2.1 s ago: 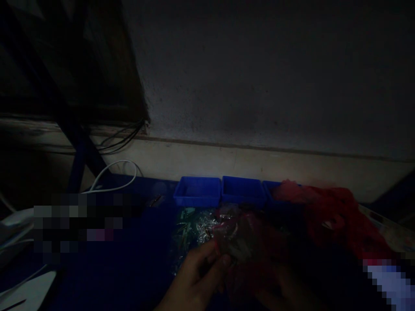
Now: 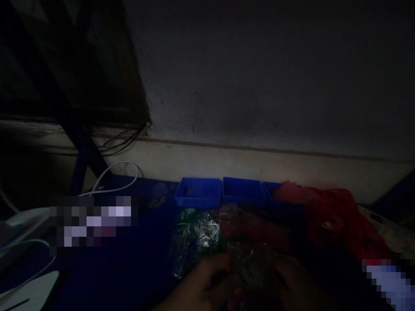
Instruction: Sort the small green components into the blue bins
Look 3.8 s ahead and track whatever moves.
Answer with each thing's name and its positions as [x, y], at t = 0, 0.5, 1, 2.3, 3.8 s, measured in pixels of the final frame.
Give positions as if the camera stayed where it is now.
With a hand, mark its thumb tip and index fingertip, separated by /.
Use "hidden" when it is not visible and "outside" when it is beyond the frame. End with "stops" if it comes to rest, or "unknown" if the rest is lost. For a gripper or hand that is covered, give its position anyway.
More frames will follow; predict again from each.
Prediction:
red plastic pouch: [251, 276] [247, 262] [244, 257] [246, 257] [256, 255]
left hand: [252, 275]/[264, 293] [245, 263]/[245, 286] [239, 258]/[234, 275] [235, 257]/[229, 235] [237, 262]/[234, 273]
right hand: [250, 263]/[233, 265] [258, 273]/[248, 263] [265, 268]/[255, 250] unknown

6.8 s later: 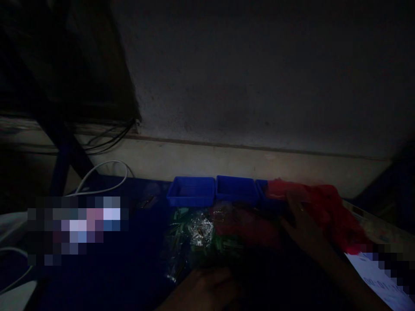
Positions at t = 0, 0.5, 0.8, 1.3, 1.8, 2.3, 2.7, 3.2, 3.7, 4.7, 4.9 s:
left hand: [234, 296]/[244, 299] [233, 304]/[244, 309] [235, 302]/outside [243, 303]/[241, 310] [238, 299]/outside [240, 302]/outside [239, 300]/outside [233, 300]/outside [239, 298]/[233, 308] [234, 296]/[231, 310] [235, 294]/[231, 306]
right hand: [281, 212]/[286, 190] [282, 213]/[278, 193] [283, 212]/[278, 194] [281, 212]/[286, 189] [282, 218]/[280, 191] [287, 213]/[283, 193] [285, 212]/[273, 201] [276, 216]/[268, 211] [275, 218]/[266, 215] [267, 237]/[253, 231] [269, 238]/[254, 228]

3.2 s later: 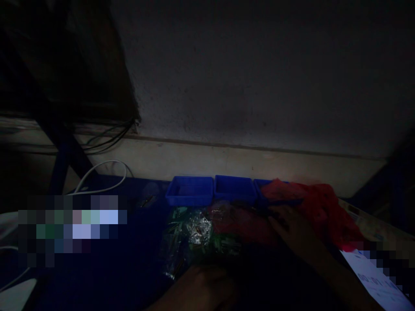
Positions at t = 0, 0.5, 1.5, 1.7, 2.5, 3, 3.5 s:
red plastic pouch: [256, 230] [256, 230] [252, 228] [252, 227] [263, 240] [233, 249] [235, 255]
left hand: [229, 296]/outside [235, 294]/[229, 304] [230, 292]/[228, 306] [231, 290]/[227, 302] [239, 284]/[243, 269] [237, 264]/[240, 289] [231, 254]/[233, 292]
right hand: [272, 215]/[265, 210] [272, 216]/[263, 214] [263, 235]/[250, 229] [265, 235]/[251, 227] [284, 249]/[268, 232] [247, 263]/[241, 248] [249, 269]/[239, 252]

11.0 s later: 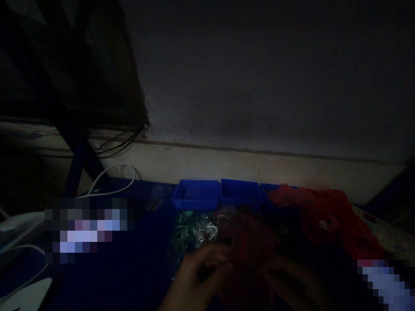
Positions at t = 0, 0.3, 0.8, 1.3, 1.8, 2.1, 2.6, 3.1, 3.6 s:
red plastic pouch: [250, 257] [293, 194] stops
left hand: [236, 261]/[237, 258] [231, 267]/[237, 259] [230, 285]/[244, 285] [230, 288]/[246, 294] [240, 310]/[252, 305] outside/[250, 306] outside/[245, 310] [243, 310]/[247, 306] [239, 302]/[249, 306]

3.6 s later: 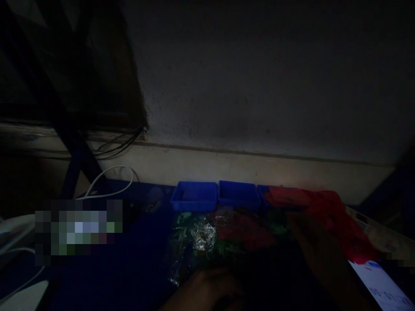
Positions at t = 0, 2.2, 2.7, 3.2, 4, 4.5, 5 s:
green plastic pouch: [282, 230] [253, 288] [249, 283] [244, 279] [240, 256] [241, 254] [197, 193]
left hand: [236, 303]/[245, 306] outside/[257, 269] unknown

